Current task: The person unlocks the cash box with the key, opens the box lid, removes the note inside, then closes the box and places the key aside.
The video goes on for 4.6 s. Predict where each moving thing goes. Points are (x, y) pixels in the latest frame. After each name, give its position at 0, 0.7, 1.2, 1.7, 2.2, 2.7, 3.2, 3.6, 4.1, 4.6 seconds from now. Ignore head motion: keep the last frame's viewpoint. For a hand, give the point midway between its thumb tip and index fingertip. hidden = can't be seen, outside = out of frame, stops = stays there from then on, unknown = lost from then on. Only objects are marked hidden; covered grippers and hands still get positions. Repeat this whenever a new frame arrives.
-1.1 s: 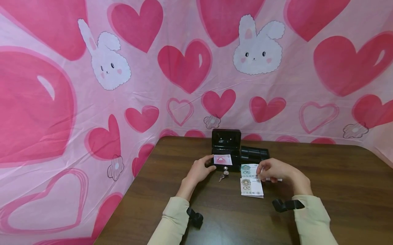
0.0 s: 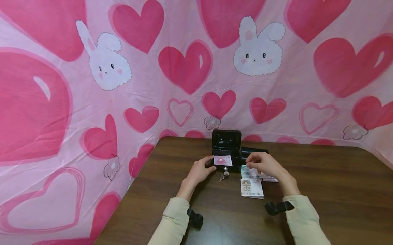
right hand: (248, 165) (242, 161) (238, 160) (234, 158) (231, 159) (230, 159) (228, 160) (228, 158) (228, 157) (230, 154)

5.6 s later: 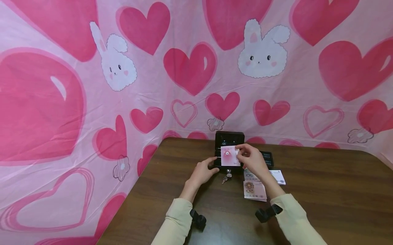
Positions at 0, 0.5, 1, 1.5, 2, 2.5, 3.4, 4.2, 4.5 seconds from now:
pink 100-yuan banknotes: (230, 156) (234, 157) (238, 157) (243, 156) (249, 159) (253, 164) (264, 173) (273, 185) (276, 187)
right hand: (238, 153) (243, 152) (248, 152) (253, 150) (258, 152) (263, 156) (273, 164) (281, 176) (283, 179)

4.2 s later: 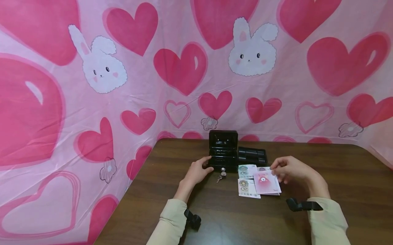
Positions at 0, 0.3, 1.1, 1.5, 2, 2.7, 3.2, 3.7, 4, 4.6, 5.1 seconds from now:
right hand: (273, 173) (276, 176) (275, 172) (272, 166) (268, 163) (264, 161) (264, 161) (265, 161) (266, 159) (268, 155) (262, 156)

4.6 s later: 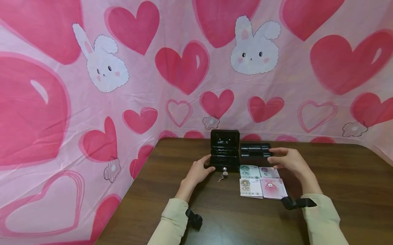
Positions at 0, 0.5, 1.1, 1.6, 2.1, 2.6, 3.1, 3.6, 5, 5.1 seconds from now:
black plastic coin tray: (255, 153) (250, 153) (241, 153) (236, 154) (229, 154) (225, 156) stops
right hand: (270, 155) (264, 155) (255, 156) (249, 156) (242, 157) (238, 158) (237, 161) (237, 162) (242, 162) (243, 160)

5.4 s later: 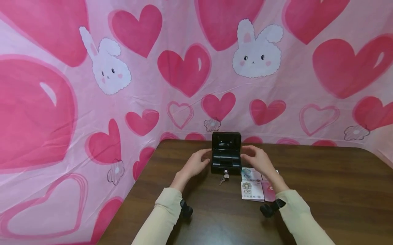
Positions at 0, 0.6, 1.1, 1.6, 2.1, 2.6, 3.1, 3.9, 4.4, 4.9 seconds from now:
left hand: (210, 155) (214, 142) (215, 142) (214, 144) (214, 150) (214, 157) (215, 160) stops
right hand: (243, 152) (241, 141) (240, 141) (242, 143) (241, 149) (240, 155) (239, 160) (239, 161) (234, 167) (228, 175)

